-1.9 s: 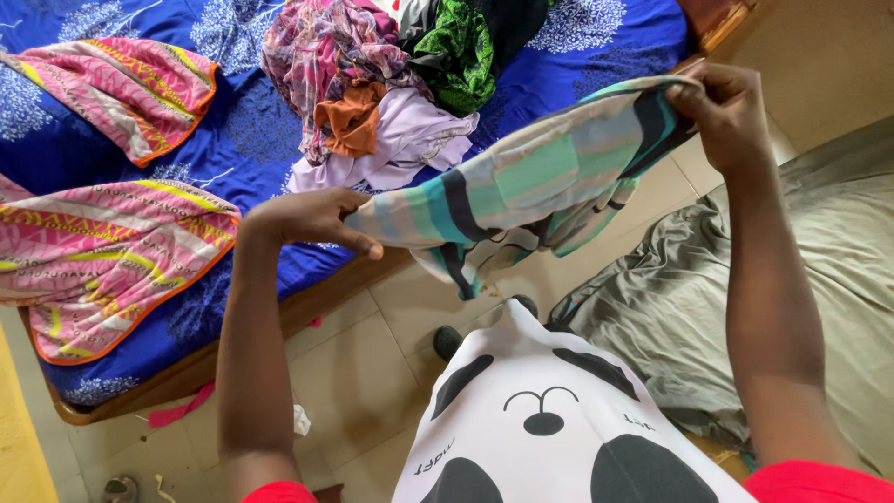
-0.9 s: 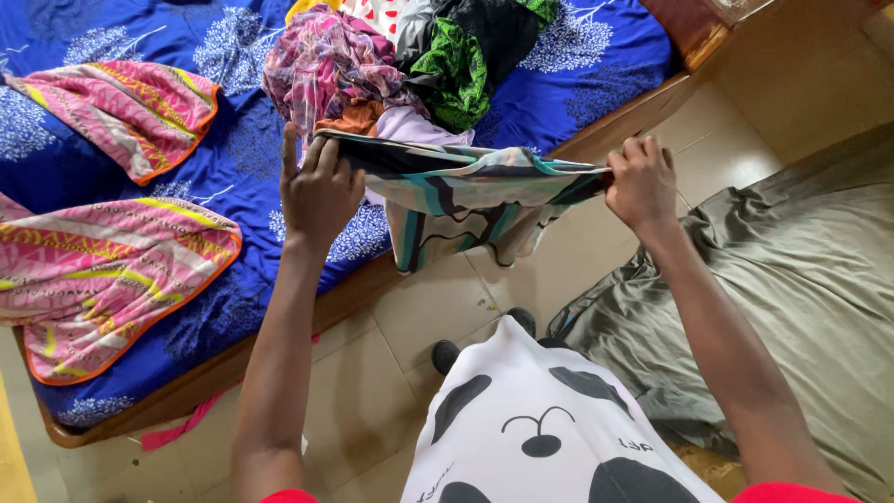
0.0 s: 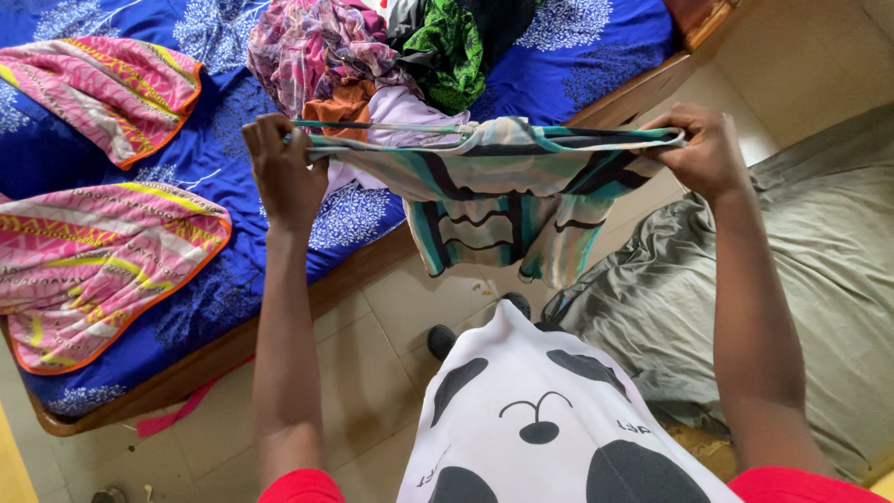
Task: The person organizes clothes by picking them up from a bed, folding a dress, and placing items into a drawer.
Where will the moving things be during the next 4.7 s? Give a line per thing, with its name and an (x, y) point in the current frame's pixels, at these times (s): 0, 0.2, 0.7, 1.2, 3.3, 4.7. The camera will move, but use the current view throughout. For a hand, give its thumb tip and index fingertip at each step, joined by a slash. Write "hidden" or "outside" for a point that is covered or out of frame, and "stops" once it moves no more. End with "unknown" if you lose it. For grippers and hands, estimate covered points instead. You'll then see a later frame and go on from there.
teal, grey and black striped dress: (496, 182) (496, 176) (488, 177) (491, 193) outside (325, 163)
left hand: (320, 149)/(308, 146) (308, 127)/(281, 144) (314, 139)/(306, 129) (315, 191)/(303, 153) outside (256, 303)/(248, 287)
right hand: (636, 152)/(640, 132) (650, 154)/(655, 142) (650, 136)/(649, 126) (667, 132)/(668, 120) outside (462, 196)/(455, 190)

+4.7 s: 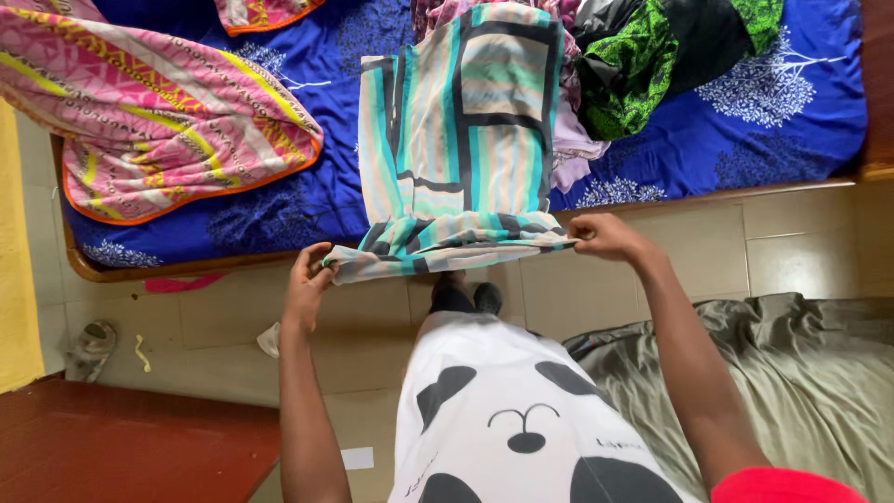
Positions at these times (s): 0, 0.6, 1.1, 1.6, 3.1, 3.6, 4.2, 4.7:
teal, grey and black striped dress: (458, 154) (458, 72) (462, 110) (460, 133) (453, 97) (453, 85) (450, 94) (453, 102)
left hand: (332, 267)/(329, 246) (314, 106)/(317, 93) (373, 94)/(336, 82) (391, 188)/(366, 189) (324, 80)/(311, 98) (429, 126)/(436, 90) (459, 147)/(458, 156) (452, 131)/(449, 146)
right hand: (577, 248)/(571, 236) (570, 101)/(569, 98) (544, 43)/(552, 33) (518, 185)/(539, 179) (564, 71)/(570, 79) (473, 119)/(468, 70) (482, 127)/(479, 85) (485, 114)/(484, 109)

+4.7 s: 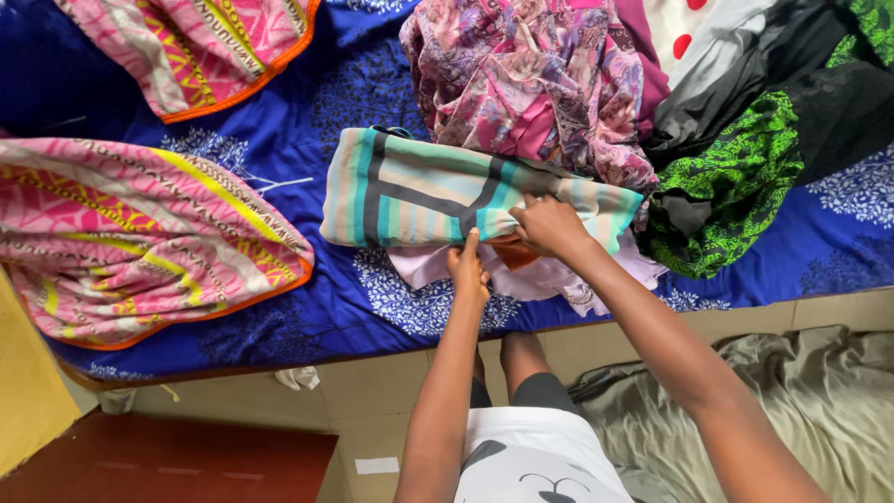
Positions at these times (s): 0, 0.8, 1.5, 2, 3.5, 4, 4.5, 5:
teal, grey and black striped dress: (478, 198) (454, 213) (449, 274) (442, 345) (546, 291) (383, 266) (351, 301) (387, 328)
left hand: (475, 232)/(471, 249) (463, 241)/(462, 228) (401, 300)/(410, 284) (344, 399)/(332, 300) (410, 269)/(396, 230) (393, 243)/(402, 241) (330, 257)/(328, 228) (299, 301)/(337, 242)
right hand: (520, 231)/(518, 218) (501, 294)/(493, 254) (555, 230)/(497, 223) (585, 369)/(550, 260) (594, 269)/(589, 234) (355, 429)/(362, 420) (327, 464)/(305, 442) (404, 407)/(375, 346)

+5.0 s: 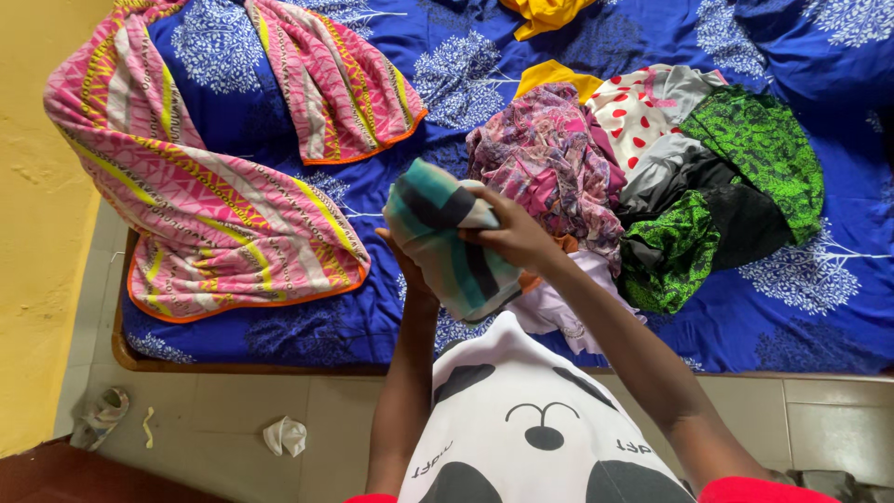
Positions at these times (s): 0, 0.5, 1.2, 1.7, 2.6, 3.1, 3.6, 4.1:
teal, grey and black striped dress: (447, 240) (480, 237) (488, 255) (484, 248) (538, 298) (678, 351) (831, 438) outside
left hand: (383, 241)/(417, 210) (440, 239)/(462, 223) (447, 238)/(482, 220) (437, 239)/(472, 223) (500, 269)/(529, 268) (655, 332)/(647, 310) (791, 446)/(807, 421) outside
right hand: (465, 236)/(457, 198) (500, 226)/(522, 169) (495, 225)/(490, 185) (521, 232)/(510, 217) (563, 310)/(563, 274) (703, 381)/(711, 340) (856, 482)/outside outside

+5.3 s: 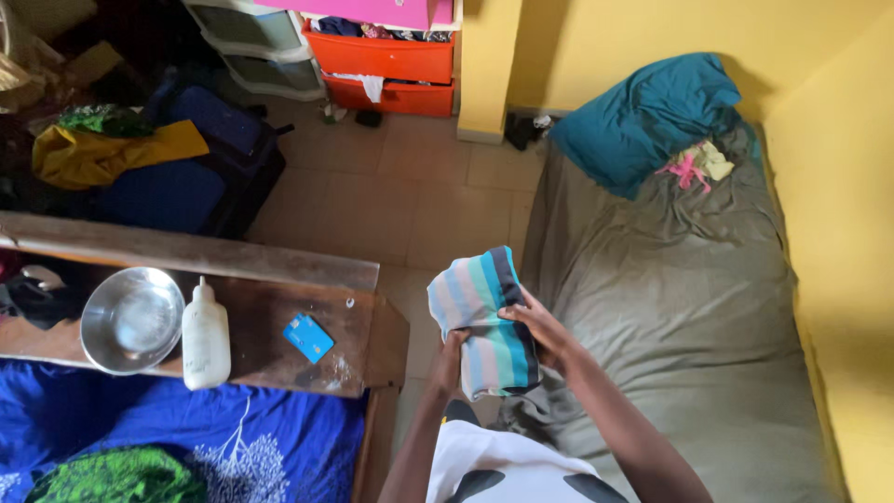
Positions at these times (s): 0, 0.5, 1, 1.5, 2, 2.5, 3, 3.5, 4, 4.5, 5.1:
teal, grey and black striped dress: (485, 321) (455, 192) (429, 106) (417, 22) outside outside outside outside outside hidden hidden
left hand: (464, 328)/(465, 317) (446, 195)/(454, 195) (419, 95)/(414, 105) (389, 9)/(360, 17) outside outside outside outside (321, 104)/(310, 116) (406, 326)/(385, 340) outside
right hand: (501, 311)/(495, 284) (462, 164)/(458, 163) (435, 94)/(437, 88) (420, 1)/(426, 0) outside outside outside outside (343, 72)/(325, 64) (371, 296)/(354, 303) outside

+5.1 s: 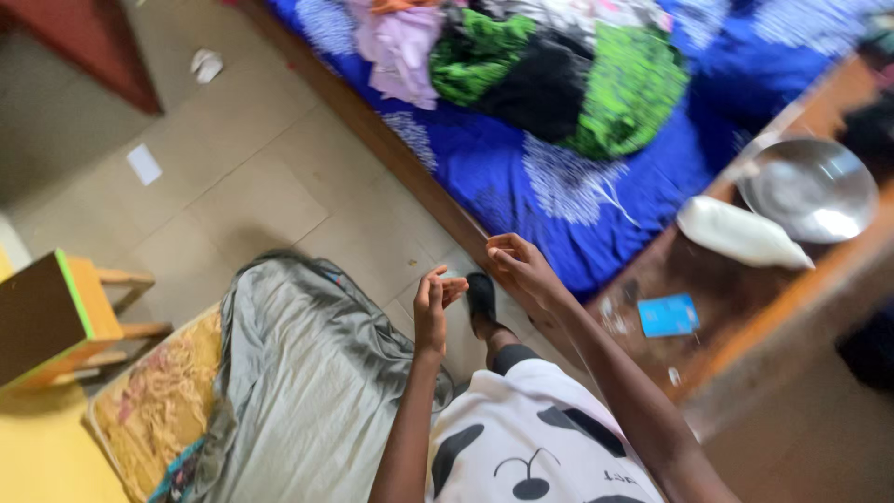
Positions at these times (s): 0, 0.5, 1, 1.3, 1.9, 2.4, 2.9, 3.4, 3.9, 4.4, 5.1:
green patterned and black garment: (559, 81) (559, 81) (559, 81) (559, 81) (563, 124) (529, 101) (421, 99) (365, 63) (279, 108) (289, 22) outside
left hand: (433, 278)/(446, 268) (373, 154)/(389, 158) (408, 43)/(408, 59) (490, 75)/(499, 63) (523, 120)/(517, 130) (460, 37)/(462, 66) (410, 36)/(414, 59) outside (288, 35)/(278, 44) outside outside
right hand: (494, 252)/(490, 244) (452, 136)/(450, 137) (505, 88)/(506, 92) (523, 131)/(523, 139) (514, 151)/(512, 161) (504, 118)/(510, 125) (413, 96)/(435, 98) (329, 131)/(354, 153) (261, 112)/(281, 129) (289, 190)/(309, 198) (325, 145)/(331, 162)

